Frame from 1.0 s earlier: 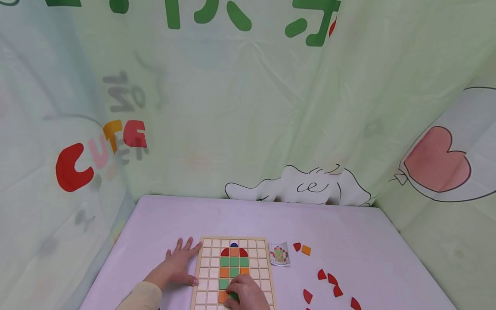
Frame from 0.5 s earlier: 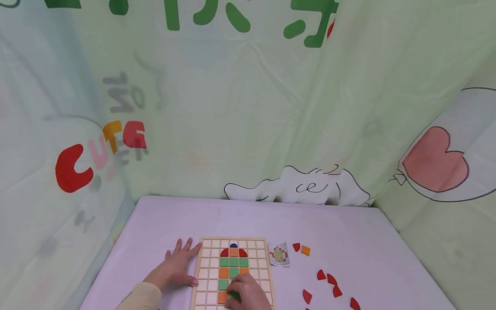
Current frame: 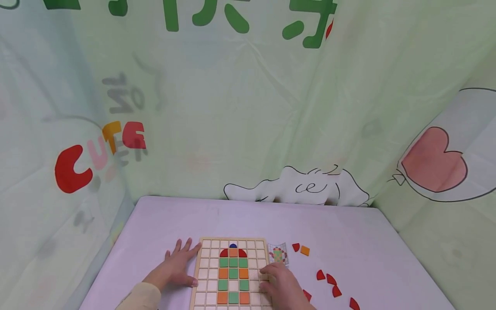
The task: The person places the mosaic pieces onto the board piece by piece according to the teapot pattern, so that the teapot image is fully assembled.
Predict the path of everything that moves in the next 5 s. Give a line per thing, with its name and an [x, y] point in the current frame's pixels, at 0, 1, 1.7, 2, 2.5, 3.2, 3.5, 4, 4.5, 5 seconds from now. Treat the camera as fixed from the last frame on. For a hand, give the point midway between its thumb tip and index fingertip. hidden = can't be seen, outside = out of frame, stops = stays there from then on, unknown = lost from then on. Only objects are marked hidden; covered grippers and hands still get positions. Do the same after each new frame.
orange square mosaic tile: [305, 251] [305, 250] [305, 251] [305, 252] [302, 254] [266, 263] [251, 271] [237, 280] [234, 284] [234, 284]
right hand: [270, 278] [318, 251] [318, 253] [318, 254] [315, 256] [278, 262] [263, 272] [249, 280] [245, 285] [245, 285]

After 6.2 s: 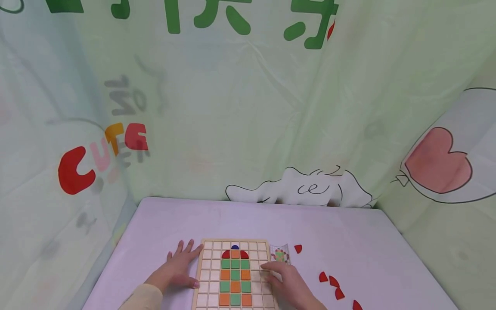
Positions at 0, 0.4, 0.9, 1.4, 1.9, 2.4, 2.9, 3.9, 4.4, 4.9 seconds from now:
red quarter-circle mosaic tile: [309, 298] [309, 298] [309, 298] [309, 299] [308, 294] [307, 291] [307, 291] [303, 290] [280, 278] [263, 271]
right hand: [273, 272] [306, 269] [320, 285] [317, 299] [316, 296] [312, 293] [312, 293] [310, 290] [289, 277] [273, 271]

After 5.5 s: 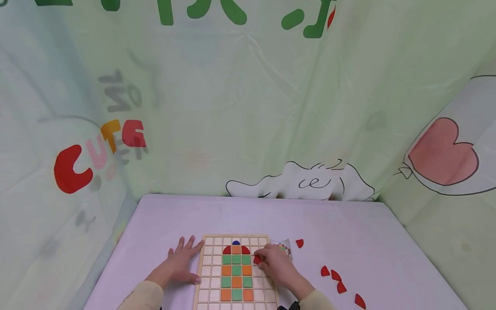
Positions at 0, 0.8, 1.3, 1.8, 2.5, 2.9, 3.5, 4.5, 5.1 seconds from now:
right hand: [267, 260] [266, 260] [269, 261] [277, 259] [329, 265] [337, 282] [354, 287] [344, 276] [343, 274]

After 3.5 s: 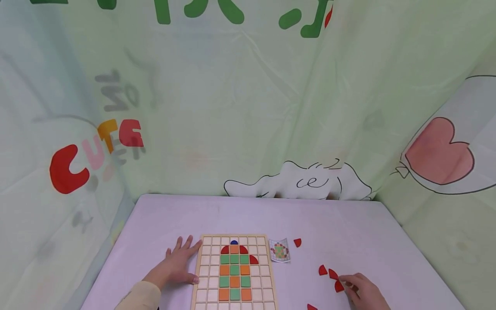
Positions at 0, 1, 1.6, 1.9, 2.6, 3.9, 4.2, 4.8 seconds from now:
red quarter-circle mosaic tile: [333, 274] [333, 272] [334, 271] [325, 268] [290, 267] [265, 269] stops
right hand: [352, 285] [341, 274] [341, 273] [334, 270] [298, 267] [272, 270] [273, 270] [278, 271]

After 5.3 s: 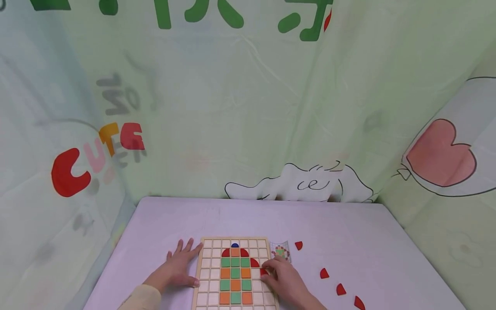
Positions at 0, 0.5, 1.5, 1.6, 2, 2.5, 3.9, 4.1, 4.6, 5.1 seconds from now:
right hand: [271, 272] [272, 273] [278, 273] [280, 273] [304, 277] [337, 270] [336, 271] [336, 272] stops

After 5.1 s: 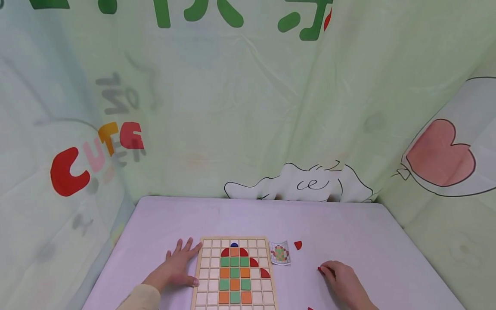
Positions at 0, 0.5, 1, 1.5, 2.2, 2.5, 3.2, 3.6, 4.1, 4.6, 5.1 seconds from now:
red quarter-circle mosaic tile: [320, 270] [320, 268] [318, 273] [314, 271] [313, 273] [312, 273] [277, 283] [267, 284] stops
right hand: [331, 270] [330, 272] [324, 274] [322, 272] [323, 273] [321, 273] [287, 282] [276, 284] [277, 284] [279, 282] [285, 284]

